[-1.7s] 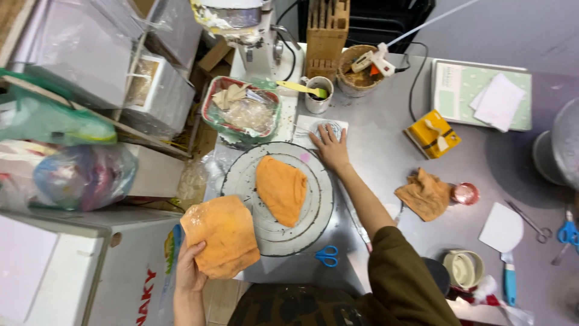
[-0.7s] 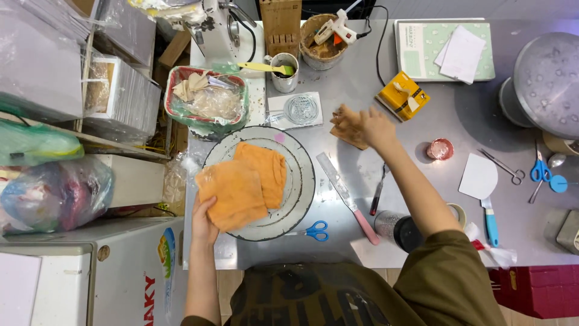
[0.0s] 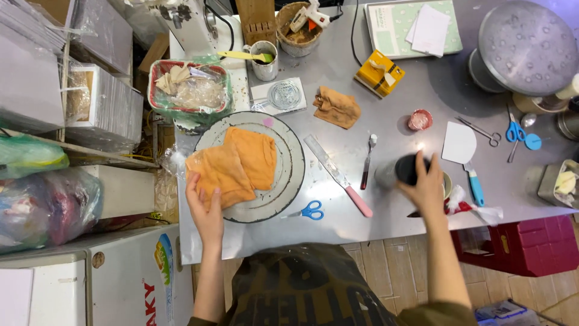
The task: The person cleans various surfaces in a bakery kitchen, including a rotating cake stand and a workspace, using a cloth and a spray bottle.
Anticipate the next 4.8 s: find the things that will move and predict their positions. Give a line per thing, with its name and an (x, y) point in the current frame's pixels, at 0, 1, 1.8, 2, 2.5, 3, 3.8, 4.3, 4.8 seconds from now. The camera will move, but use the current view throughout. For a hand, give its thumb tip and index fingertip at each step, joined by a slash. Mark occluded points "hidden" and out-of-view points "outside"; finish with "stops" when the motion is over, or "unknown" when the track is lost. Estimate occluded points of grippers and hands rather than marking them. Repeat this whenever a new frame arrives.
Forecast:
orange cleaning cloth: (220, 176) (220, 179) (220, 179) (220, 179) (220, 179) (220, 179) (214, 172) (197, 186) (219, 192)
jar with black lid: (405, 172) (448, 140) stops
clear plastic sheet with red dot: (394, 205) (392, 157) (401, 198) (403, 163) (401, 159) stops
small dark-handled spatula: (368, 161) (368, 161) (368, 161) (368, 161) (351, 165) (354, 127) (300, 164) (264, 164) (293, 159)
left hand: (216, 190)/(198, 174) (235, 210)/(221, 196) (253, 212)/(244, 198) (253, 210)/(245, 197) (251, 212)/(244, 199) (243, 201)/(233, 190) (240, 179)/(213, 165) (176, 197)/(179, 183) (203, 209)/(195, 187)
right hand: (397, 184)/(422, 150) (401, 150)/(409, 142) (395, 184)/(403, 180) (413, 163)/(431, 149) (363, 176)/(362, 168) (361, 137)/(360, 129) (315, 171)/(309, 170) (284, 173)/(275, 166) (310, 167)/(302, 161)

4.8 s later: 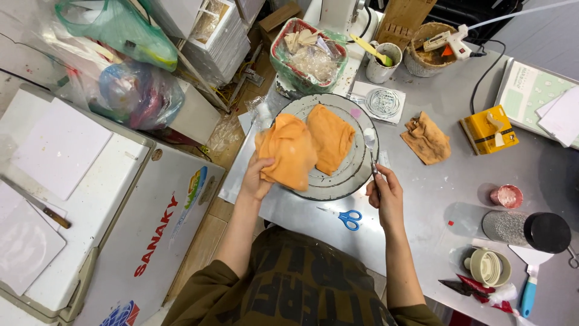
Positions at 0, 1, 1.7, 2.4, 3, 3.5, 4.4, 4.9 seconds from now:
orange cleaning cloth: (287, 152) (288, 143) (260, 147) (263, 138) (287, 144) (281, 125) (437, 189) (371, 227)
small dark-handled spatula: (373, 158) (344, 158) (292, 179) (299, 182) (354, 149) (327, 155) (324, 148) (324, 148)
long pink-handled spatula: (392, 206) (392, 206) (392, 206) (392, 206) (392, 206) (392, 206) (360, 194) (332, 231)
small blue scissors: (346, 218) (346, 218) (346, 218) (346, 218) (346, 218) (346, 218) (331, 220) (323, 220)
left hand: (269, 158)/(270, 137) (306, 163)/(298, 144) (236, 152)/(253, 136) (234, 141)/(255, 122) (284, 146)/(288, 129) (291, 139)/(290, 134) (360, 221)/(369, 222) (336, 246)/(336, 245)
right hand: (379, 176)/(373, 166) (350, 180)/(347, 170) (309, 199)/(302, 194) (312, 206)/(314, 196) (358, 174)/(361, 160) (325, 167)/(336, 147) (423, 186)/(443, 172) (354, 230)/(362, 210)

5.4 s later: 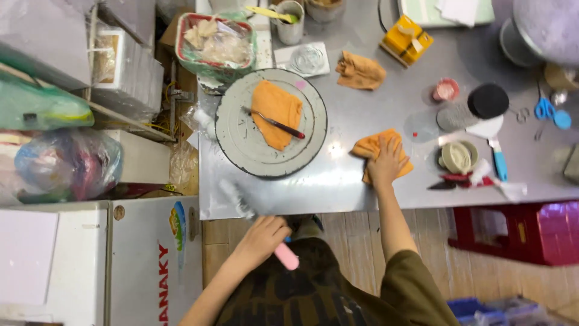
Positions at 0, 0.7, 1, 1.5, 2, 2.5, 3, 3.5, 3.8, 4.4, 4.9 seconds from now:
orange cleaning cloth: (382, 155) (373, 154) (320, 105) (278, 115) stops
brownish crumpled rag: (360, 71) (360, 71) (360, 71) (351, 67) (363, 72) (375, 152) (340, 219) (224, 187) (194, 227) (378, 210) (396, 106)
long pink-handled spatula: (258, 224) (212, 199) (209, 206) (230, 211) (252, 173) (218, 228) (167, 296) outside outside (202, 275) (289, 203)
small blue scissors: (287, 236) (247, 202) (242, 204) (247, 205) (263, 169) (237, 214) (191, 281) outside outside (222, 265) (309, 199)
left hand: (281, 239)/(285, 233) (244, 204)/(243, 197) (240, 206)/(237, 197) (247, 206)/(243, 196) (267, 167)/(263, 158) (231, 215)/(230, 208) (187, 286)/(182, 284) outside outside (218, 268)/(219, 265) (303, 192)/(309, 192)
right hand: (371, 153)/(381, 134) (373, 150)/(369, 145) (322, 110)/(320, 95) (348, 77)/(351, 62) (366, 82)/(362, 86) (380, 154)/(370, 160) (355, 206)/(344, 212) (243, 185)/(233, 166) (211, 204)/(210, 204) (386, 209)/(383, 194) (384, 121)/(382, 104)

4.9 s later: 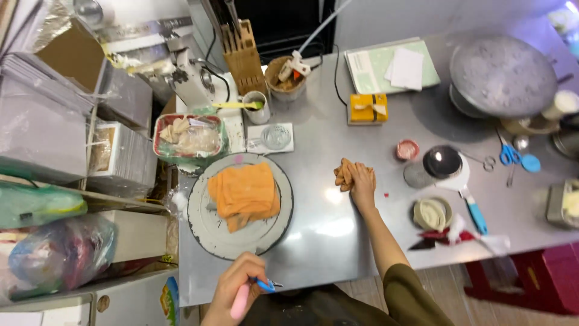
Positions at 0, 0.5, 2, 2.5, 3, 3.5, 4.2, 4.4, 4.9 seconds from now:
brownish crumpled rag: (350, 175) (346, 145) (319, 186) (323, 207) (357, 191) (353, 190) (363, 196) stops
long pink-handled spatula: (242, 295) (265, 271) (260, 172) (292, 215) (351, 204) (327, 191) stops
small blue scissors: (266, 285) (283, 270) (290, 204) (317, 236) (340, 212) (350, 211) (366, 209) (433, 212) (486, 179)
yellow box: (367, 109) (367, 109) (346, 90) (349, 94) stops
left hand: (257, 280)/(261, 281) (273, 264)/(278, 269) (281, 203)/(289, 211) (317, 242)/(313, 236) (362, 238)/(364, 239) (339, 220)/(350, 218) (368, 232)/(377, 222) (353, 240)/(361, 228) (332, 237)/(326, 216)
right hand: (355, 178)/(350, 163) (350, 155)/(342, 146) (325, 106)/(338, 77) (337, 226)/(330, 208) (362, 195)/(360, 179) (359, 196)/(358, 180) (376, 211)/(363, 204) (434, 211)/(443, 201) (450, 171)/(487, 159)

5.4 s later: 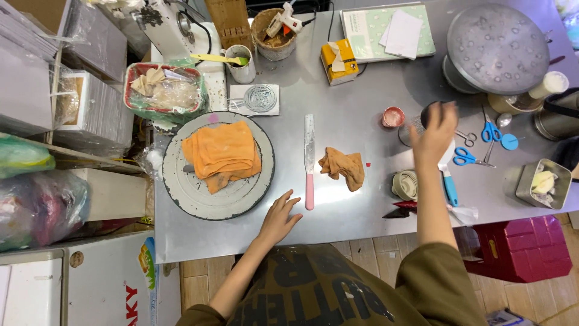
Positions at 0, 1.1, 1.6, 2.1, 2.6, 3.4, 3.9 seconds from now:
clear plastic sheet with red dot: (377, 156) (372, 161) (319, 165) (267, 96) stops
cream round plastic lid: (406, 185) (406, 185) (406, 185) (406, 185) (406, 185) (358, 190) (305, 228)
red and black piping bags: (407, 209) (407, 209) (407, 209) (407, 209) (407, 209) (407, 209) (424, 211)
left hand: (301, 216)/(299, 199) (312, 222)/(312, 207) (321, 179)/(320, 164) (230, 176)/(225, 164) (264, 182)/(262, 168) (323, 200)/(316, 175) (299, 221)/(308, 207)
right hand: (407, 131)/(429, 110) (365, 192)/(369, 179) (333, 161)/(335, 154) (288, 95)/(289, 90) (370, 161)/(382, 145) (351, 209)/(362, 178) (392, 211)/(410, 189)

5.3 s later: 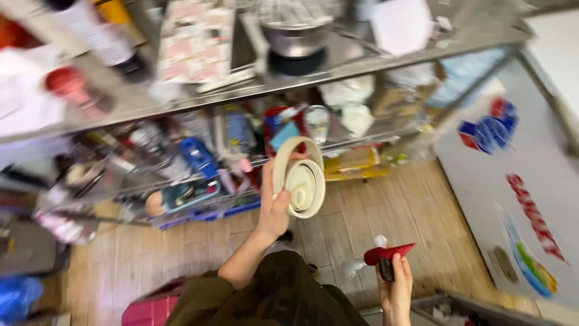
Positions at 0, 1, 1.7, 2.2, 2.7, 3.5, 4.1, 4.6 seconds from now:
cream round plastic lid: (300, 179) (149, 82) (149, 82) (149, 82) hidden hidden hidden hidden
red and black piping bags: (385, 257) (250, 199) (138, 241) hidden hidden hidden hidden hidden
left hand: (286, 192)/(288, 157) (205, 211)/(209, 175) (118, 214)/(141, 211) (71, 172)/(59, 170) (264, 189)/(265, 182) (555, 284)/(548, 288) outside outside
right hand: (399, 256)/(393, 252) (278, 193)/(269, 187) (134, 244)/(137, 216) (204, 233)/(208, 221) (294, 249)/(299, 238) outside outside outside

